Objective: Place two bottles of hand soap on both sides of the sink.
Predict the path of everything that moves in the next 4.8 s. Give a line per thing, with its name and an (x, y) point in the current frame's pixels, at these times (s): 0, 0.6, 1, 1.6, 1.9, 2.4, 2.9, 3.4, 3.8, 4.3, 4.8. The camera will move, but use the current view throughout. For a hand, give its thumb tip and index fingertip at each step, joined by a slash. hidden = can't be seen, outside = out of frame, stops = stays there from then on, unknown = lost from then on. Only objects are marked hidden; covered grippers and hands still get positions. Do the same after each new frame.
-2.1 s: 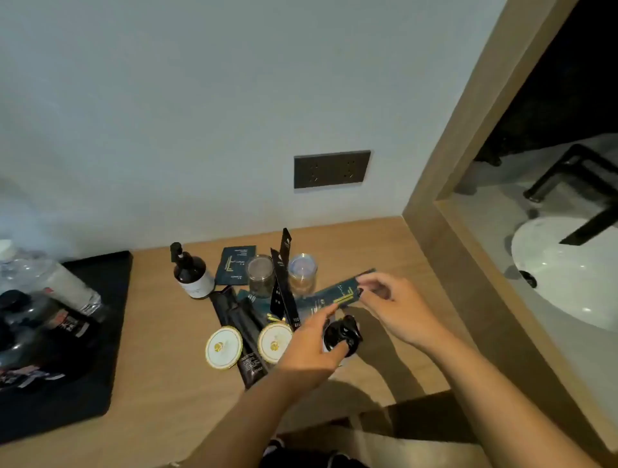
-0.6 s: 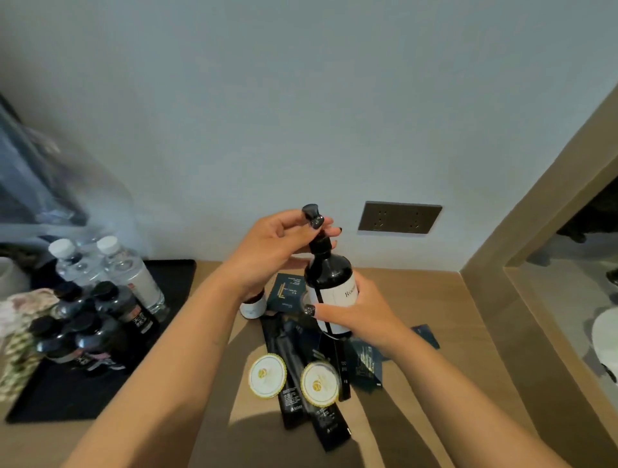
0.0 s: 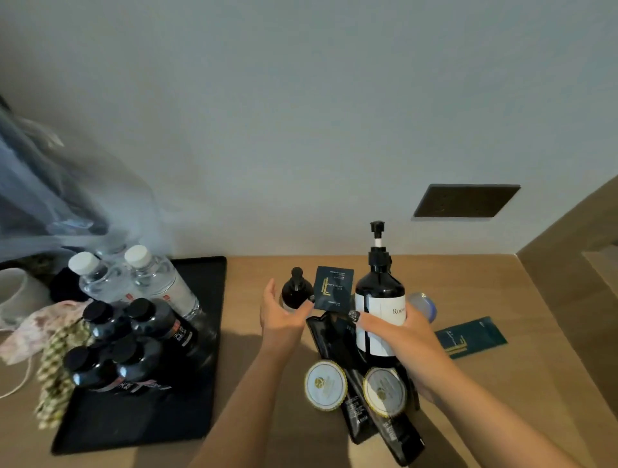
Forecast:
black pump soap bottle with striped white label: (380, 314) (397, 313) (480, 344) outside hidden hidden outside outside outside outside outside
amber pump soap bottle with white label: (296, 292) (298, 293) (375, 295) outside outside hidden outside outside outside outside outside
left hand: (313, 302)/(275, 279) (319, 304)/(301, 284) (397, 282)/(377, 266) outside unknown
right hand: (355, 319)/(360, 305) (374, 313)/(381, 300) (457, 328)/(451, 314) outside unknown

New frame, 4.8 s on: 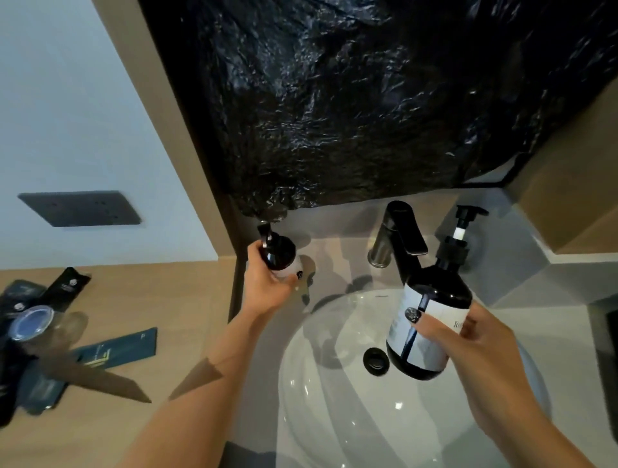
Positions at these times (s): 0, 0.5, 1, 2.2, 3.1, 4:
black pump soap bottle with striped white label: (429, 320) (441, 319) (468, 330) (478, 265) (451, 244) (453, 246)
left hand: (300, 275)/(273, 244) (299, 266)/(273, 234) (299, 266)/(271, 232) (377, 275)/(362, 249) (441, 246)/(439, 213) (506, 301)/(502, 257)
right hand: (402, 323)/(416, 300) (423, 326)/(430, 301) (453, 335)/(462, 304) (463, 273)/(478, 246) (437, 251)/(457, 227) (513, 307)/(523, 271)

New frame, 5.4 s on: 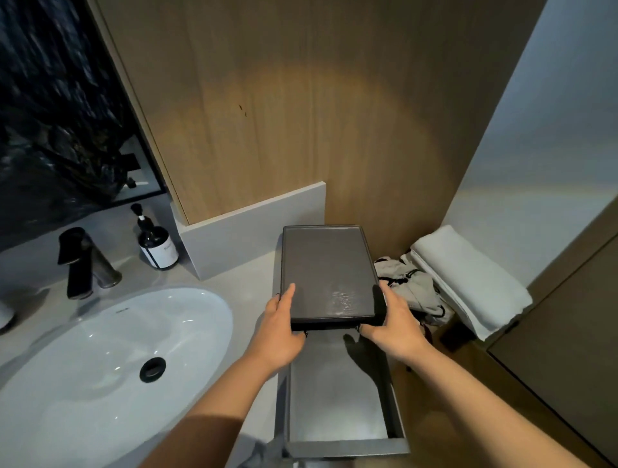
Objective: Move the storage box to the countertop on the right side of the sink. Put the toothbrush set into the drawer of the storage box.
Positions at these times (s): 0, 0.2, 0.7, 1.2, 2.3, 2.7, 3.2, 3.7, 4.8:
dark gray storage box with drawer: (330, 290) (326, 290) (307, 291) (294, 300) (292, 284) (292, 286) (294, 287) (285, 278) (302, 242)
left hand: (302, 331)/(290, 282) (296, 324)/(292, 277) (289, 331)/(278, 289) (311, 348)/(282, 314) (333, 308)/(280, 280) (330, 298)/(278, 276) (331, 298)/(280, 274) (312, 303)/(280, 285) outside
right hand: (360, 328)/(371, 282) (359, 328)/(364, 285) (372, 323)/(368, 271) (377, 315)/(358, 269) (350, 283)/(346, 239) (344, 285)/(343, 239) (334, 261)/(336, 239) (348, 274)/(338, 250) outside

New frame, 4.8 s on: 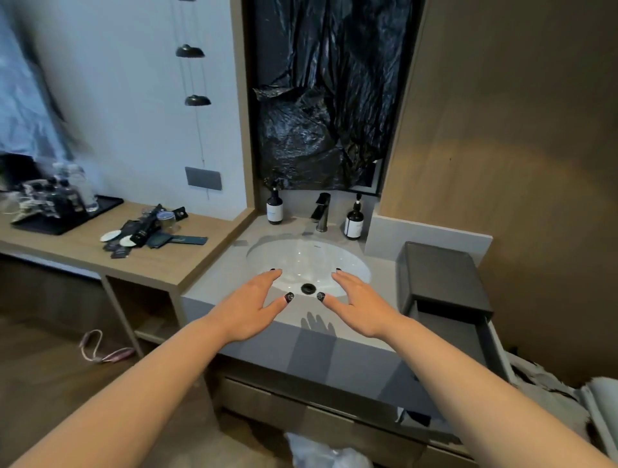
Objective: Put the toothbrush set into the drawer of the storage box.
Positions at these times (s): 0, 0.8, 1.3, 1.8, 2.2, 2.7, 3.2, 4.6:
black toothbrush packet: (147, 226) (147, 226) (147, 226) (147, 226) (147, 226) (147, 226) (147, 226) (134, 202)
left hand: (290, 295)/(281, 264) (120, 279)/(116, 250) (116, 226)/(116, 212) (86, 205)/(90, 191) (64, 206)/(74, 194) (91, 206)/(98, 200) (121, 220)/(126, 216) (112, 200)/(115, 196)
right hand: (321, 295)/(332, 271) (157, 270)/(176, 250) (142, 218)/(156, 208) (114, 204)/(129, 198) (93, 203)/(108, 194) (124, 199)/(134, 195) (143, 211)/(151, 208) (131, 189)/(137, 190)

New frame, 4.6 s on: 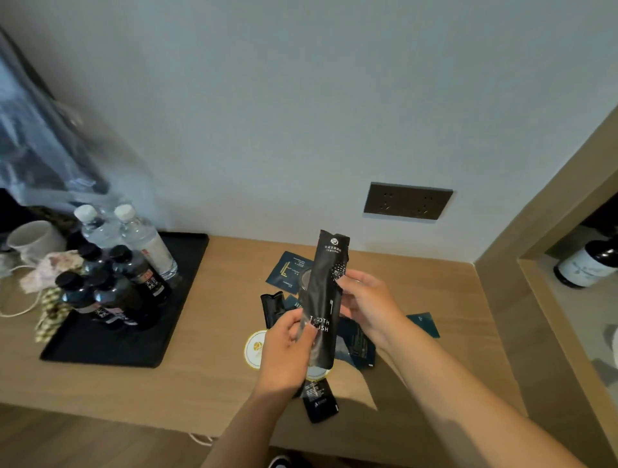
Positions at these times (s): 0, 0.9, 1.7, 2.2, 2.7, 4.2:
black toothbrush packet: (325, 297) (260, 298) (245, 297) (274, 280) (354, 289) hidden
black toothbrush packet: hidden (333, 290) (336, 294) (352, 273) (358, 314) hidden
left hand: (312, 325)/(320, 317) (260, 311)/(259, 298) (243, 305)/(240, 286) (279, 293)/(289, 268) (371, 279)/(379, 307) unknown
right hand: (335, 282)/(333, 274) (322, 310)/(323, 313) (334, 317)/(324, 314) (361, 304)/(345, 303) (402, 381)/(390, 344) unknown

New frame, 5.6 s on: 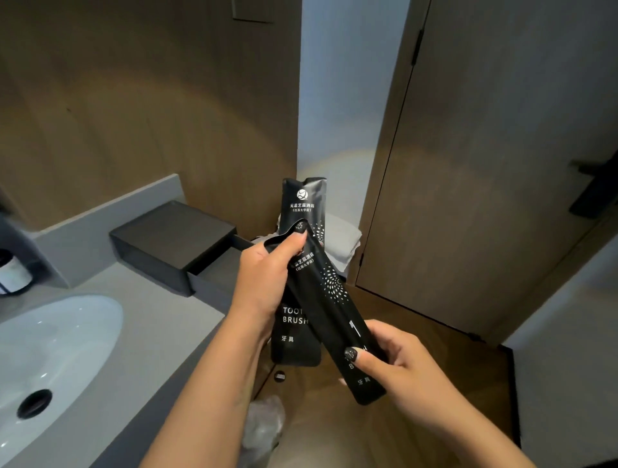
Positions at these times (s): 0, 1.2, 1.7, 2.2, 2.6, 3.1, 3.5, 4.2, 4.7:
black toothbrush packet: (299, 275) (217, 240) (209, 278) (227, 297) (215, 306) (206, 296) (204, 290) (230, 253) (279, 249)
black toothbrush packet: (330, 309) (288, 241) (262, 257) (234, 275) (229, 288) stops
left hand: (305, 234)/(314, 248) (215, 230)/(202, 205) (202, 268)/(189, 261) (214, 286)/(204, 285) (201, 296)/(190, 291) (196, 288)/(192, 281) (190, 285)/(190, 275) (214, 256)/(204, 246) (221, 291)/(198, 294)
right hand: (349, 351)/(337, 332) (302, 250)/(288, 240) (277, 260)/(267, 263) (245, 272)/(233, 273) (243, 285)/(232, 285) (238, 284)/(230, 283) (234, 285)/(230, 280) (237, 257)/(229, 253) (281, 250)/(275, 249)

